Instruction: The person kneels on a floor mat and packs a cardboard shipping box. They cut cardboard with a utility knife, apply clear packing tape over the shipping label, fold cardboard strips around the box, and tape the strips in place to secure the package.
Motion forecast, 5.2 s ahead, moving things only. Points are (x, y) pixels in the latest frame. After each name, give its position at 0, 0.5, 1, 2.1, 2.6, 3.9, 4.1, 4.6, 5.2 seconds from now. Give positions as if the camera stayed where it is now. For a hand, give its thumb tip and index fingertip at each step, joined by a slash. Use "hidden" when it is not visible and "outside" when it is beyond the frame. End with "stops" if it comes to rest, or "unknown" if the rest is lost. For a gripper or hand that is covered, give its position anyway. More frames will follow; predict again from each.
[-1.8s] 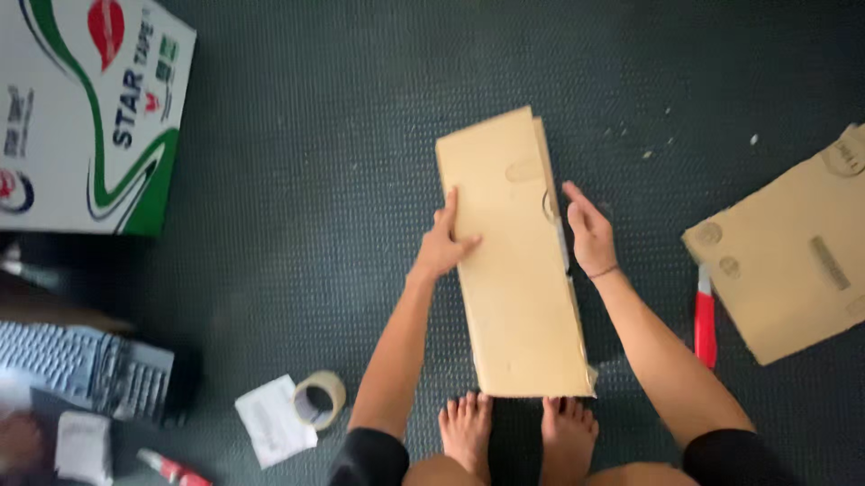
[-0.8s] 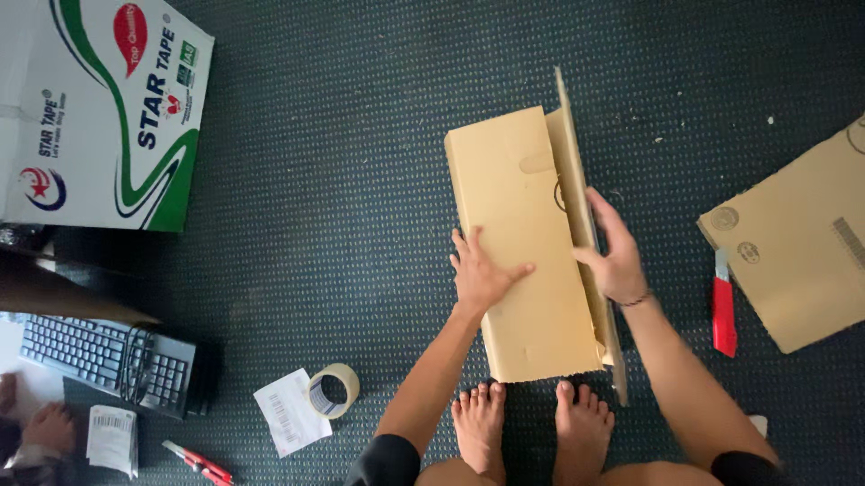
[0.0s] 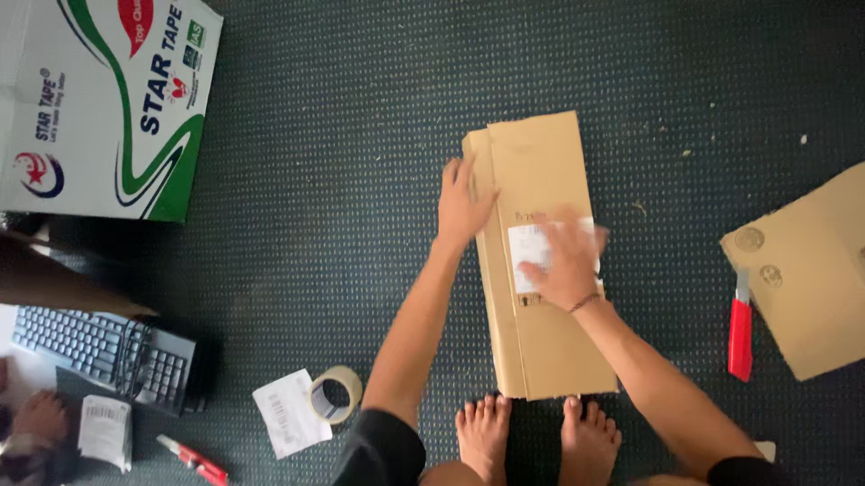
cardboard-wrapped keyboard package with shipping label: (538, 257) (540, 266) (529, 261) (525, 259) (519, 261) (568, 252) (535, 254) (531, 271) (536, 282)
left hand: (497, 189)/(472, 151) (490, 150)/(474, 150) (489, 242)/(459, 224) (484, 255)/(467, 257) (508, 264)/(472, 246) (498, 321)/(469, 257) (491, 273)/(479, 221) (510, 254)/(507, 206) (528, 266)/(533, 224)
right hand: (521, 265)/(538, 212) (520, 285)/(561, 206) (512, 277)/(569, 198) (515, 252)/(569, 191) (514, 252)/(563, 195) (556, 296)/(574, 264) (552, 260)/(582, 217) (533, 292)/(604, 271) (590, 290)/(602, 278)

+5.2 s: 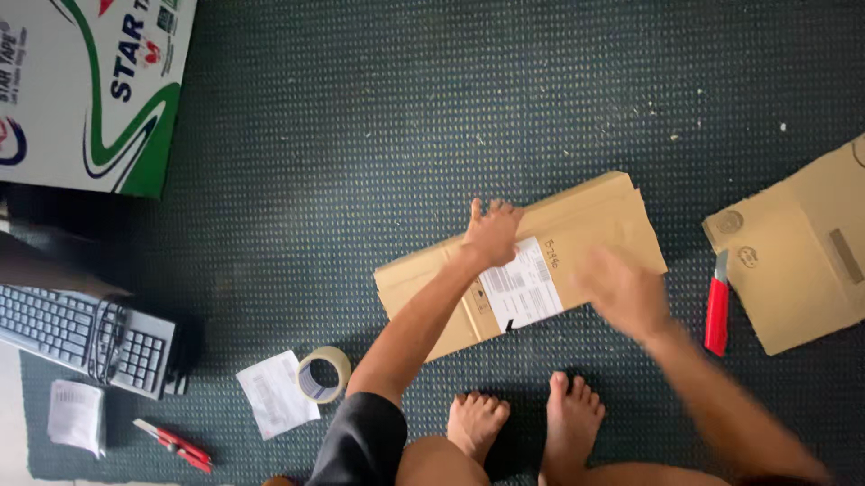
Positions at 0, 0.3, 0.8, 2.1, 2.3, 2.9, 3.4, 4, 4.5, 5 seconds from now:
cardboard-wrapped keyboard package with shipping label: (522, 267) (518, 263) (532, 275) (557, 253) (563, 259) (560, 243) (558, 238) (537, 268) (539, 276) (547, 287)
clear packing tape roll: (323, 374) (323, 374) (323, 374) (323, 374) (323, 374) (351, 365) (339, 363) (550, 279) (529, 266) (526, 263)
left hand: (515, 252)/(520, 210) (514, 245)/(518, 210) (446, 261)/(432, 236) (524, 231)/(506, 204) (524, 214)/(511, 199) (538, 231)/(526, 205) (516, 208)/(514, 195) (508, 256)/(496, 224) (524, 272)/(497, 232) (521, 305)/(523, 295)
right hand: (576, 274)/(587, 263) (551, 232)/(550, 198) (571, 246)/(573, 215) (510, 243)/(499, 207) (424, 284)/(400, 288) (393, 353)/(397, 338) (377, 338)/(379, 334) (569, 237)/(554, 226) (527, 226)/(515, 205) (521, 231)/(512, 215)

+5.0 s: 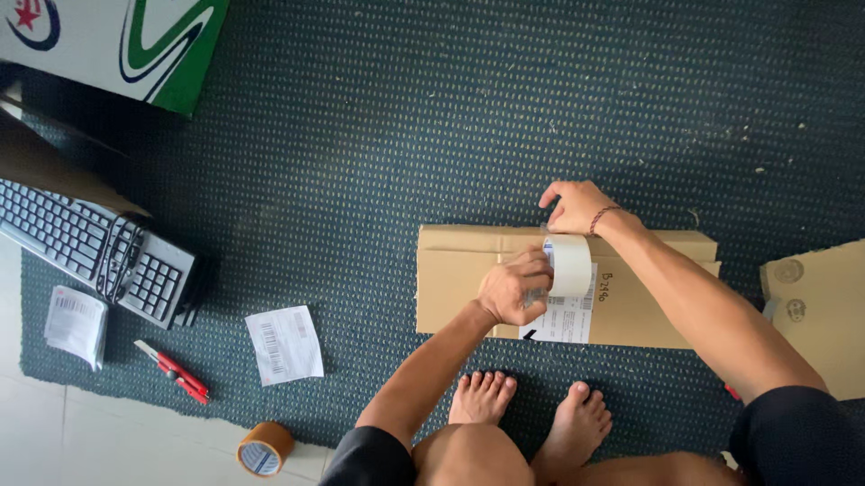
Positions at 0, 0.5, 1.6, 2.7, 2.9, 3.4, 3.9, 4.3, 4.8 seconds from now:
cardboard-wrapped keyboard package with shipping label: (566, 286) (570, 288) (560, 274) (556, 274) (557, 274) (557, 274) (558, 268) (556, 267) (581, 256)
clear packing tape roll: (566, 266) (572, 269) (563, 257) (544, 360) (545, 360) (543, 362) (544, 355) (541, 353) (563, 344)
left hand: (541, 301)/(545, 292) (543, 298)/(553, 294) (519, 248)/(523, 225) (529, 228)/(520, 228) (530, 227)/(522, 225) (531, 225)/(523, 223) (544, 297)/(551, 263) (493, 311)/(535, 265) (494, 306)/(532, 230)
right hand: (553, 225)/(547, 206) (556, 231)/(551, 209) (563, 239)/(557, 245) (551, 341)/(532, 351) (549, 338)/(529, 341) (538, 328)/(527, 346) (537, 319)/(528, 329) (536, 315)/(527, 328) (576, 322)/(553, 331)

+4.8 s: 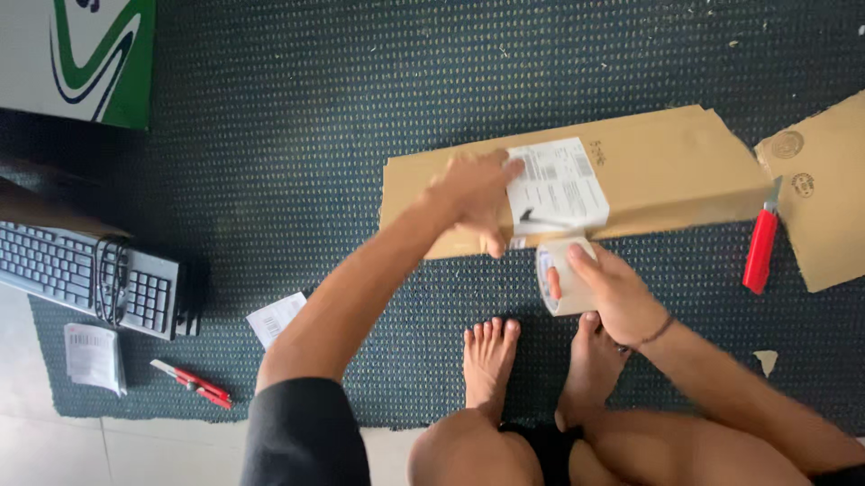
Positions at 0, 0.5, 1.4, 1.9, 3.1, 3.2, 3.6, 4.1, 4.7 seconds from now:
cardboard-wrapped keyboard package with shipping label: (568, 184) (586, 155) (561, 205) (564, 174) (559, 193) stops
clear packing tape roll: (566, 275) (561, 226) (554, 193) (585, 266) (545, 160) (547, 161) (577, 238) (573, 287) (572, 282)
left hand: (490, 255)/(514, 171) (489, 208)/(517, 165) (539, 291)/(520, 193) (525, 233)/(500, 190) (529, 200)/(511, 162) (525, 185)/(500, 151) (522, 177)/(502, 163) (516, 179)/(501, 159) (514, 279)/(520, 198)
right hand: (575, 252)/(555, 267) (570, 203)/(547, 210) (551, 162)/(540, 193) (589, 253)/(575, 261) (545, 121)/(530, 146) (548, 120)/(533, 147) (580, 214)/(567, 229) (574, 260)/(563, 282) (574, 252)/(558, 275)

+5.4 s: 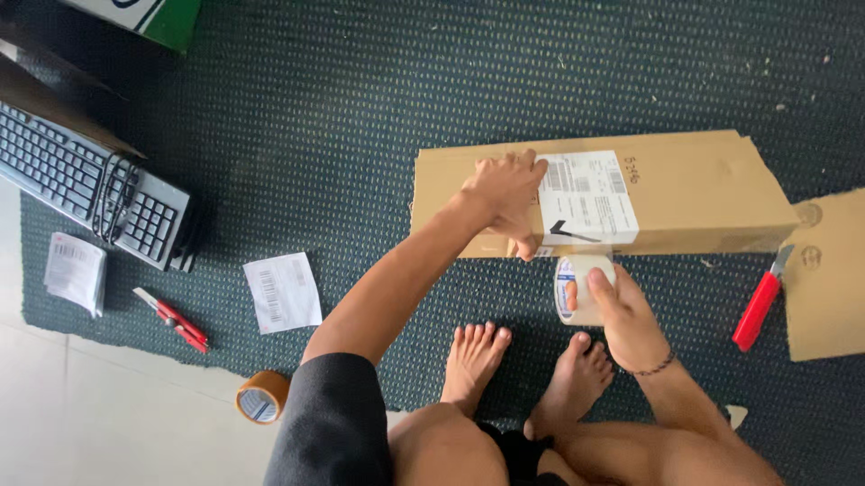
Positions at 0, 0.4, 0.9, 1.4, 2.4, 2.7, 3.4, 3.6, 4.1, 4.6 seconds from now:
cardboard-wrapped keyboard package with shipping label: (597, 197) (605, 187) (613, 209) (604, 179) (604, 179) (604, 179) (604, 179) (604, 179) (595, 165) (588, 160)
clear packing tape roll: (584, 289) (579, 263) (582, 268) (584, 229) (565, 246) (567, 240) (570, 241) (568, 236) (505, 284) (384, 230)
large red utility knife: (761, 302) (761, 302) (761, 302) (761, 302) (761, 302) (749, 282) (626, 204) (666, 198) (573, 137) (671, 167)
left hand: (520, 255)/(533, 175) (523, 239)/(533, 169) (525, 229)/(598, 189) (599, 248)/(572, 203) (572, 198)/(581, 209) (564, 186)/(574, 207) (562, 210)/(555, 208) (562, 205)/(555, 204) (520, 256)/(520, 252) (377, 221)/(362, 209)
right hand: (593, 269)/(572, 282) (587, 239)/(570, 248) (593, 241)/(571, 240) (590, 206)/(582, 205) (650, 207)/(658, 216) (725, 284)/(754, 283) (676, 229)/(626, 183) (669, 215)/(647, 178) (583, 190)/(576, 121) (622, 193)/(647, 135)

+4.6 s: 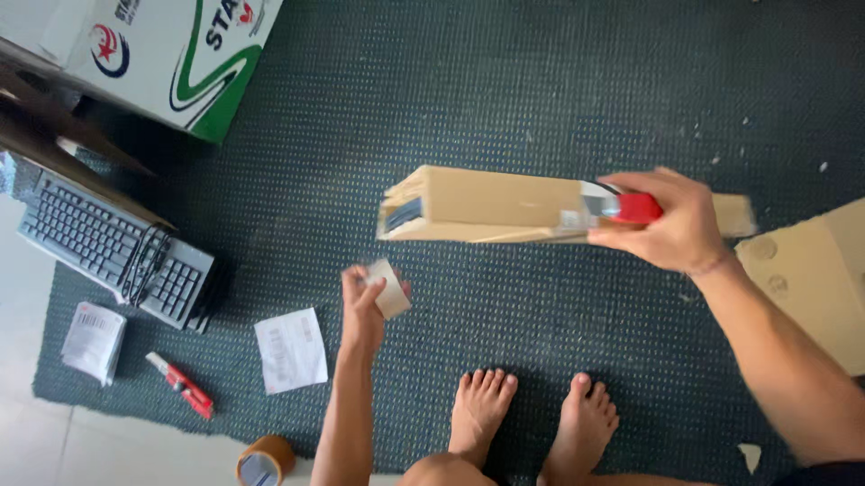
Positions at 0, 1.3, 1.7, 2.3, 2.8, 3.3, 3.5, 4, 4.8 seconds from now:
cardboard-wrapped keyboard package with shipping label: (561, 208) (600, 313) (599, 322) (599, 297) (603, 313) (574, 319) (508, 303) (500, 205) (542, 80)
clear packing tape roll: (387, 289) (440, 234) (440, 238) (425, 249) (495, 201) (471, 204) (424, 199) (432, 67) outside
large red utility knife: (630, 207) (798, 366) (864, 300) (743, 300) (705, 273) (823, 134) (644, 206) (694, 268) (694, 268)
left hand: (380, 280)/(366, 271) (455, 342)/(418, 253) (453, 347)/(415, 253) (428, 320)/(408, 220) (544, 291)/(518, 209) (498, 293)/(480, 211) (444, 279)/(417, 194) (442, 151)/(410, 77) outside
right hand: (598, 237)/(610, 187) (709, 303)/(675, 241) (715, 326)/(694, 240) (735, 265)/(685, 227) (709, 290)/(653, 231) (711, 196)/(713, 175) (623, 210)/(639, 197) (519, 255)/(539, 183) (550, 166)/(592, 91)

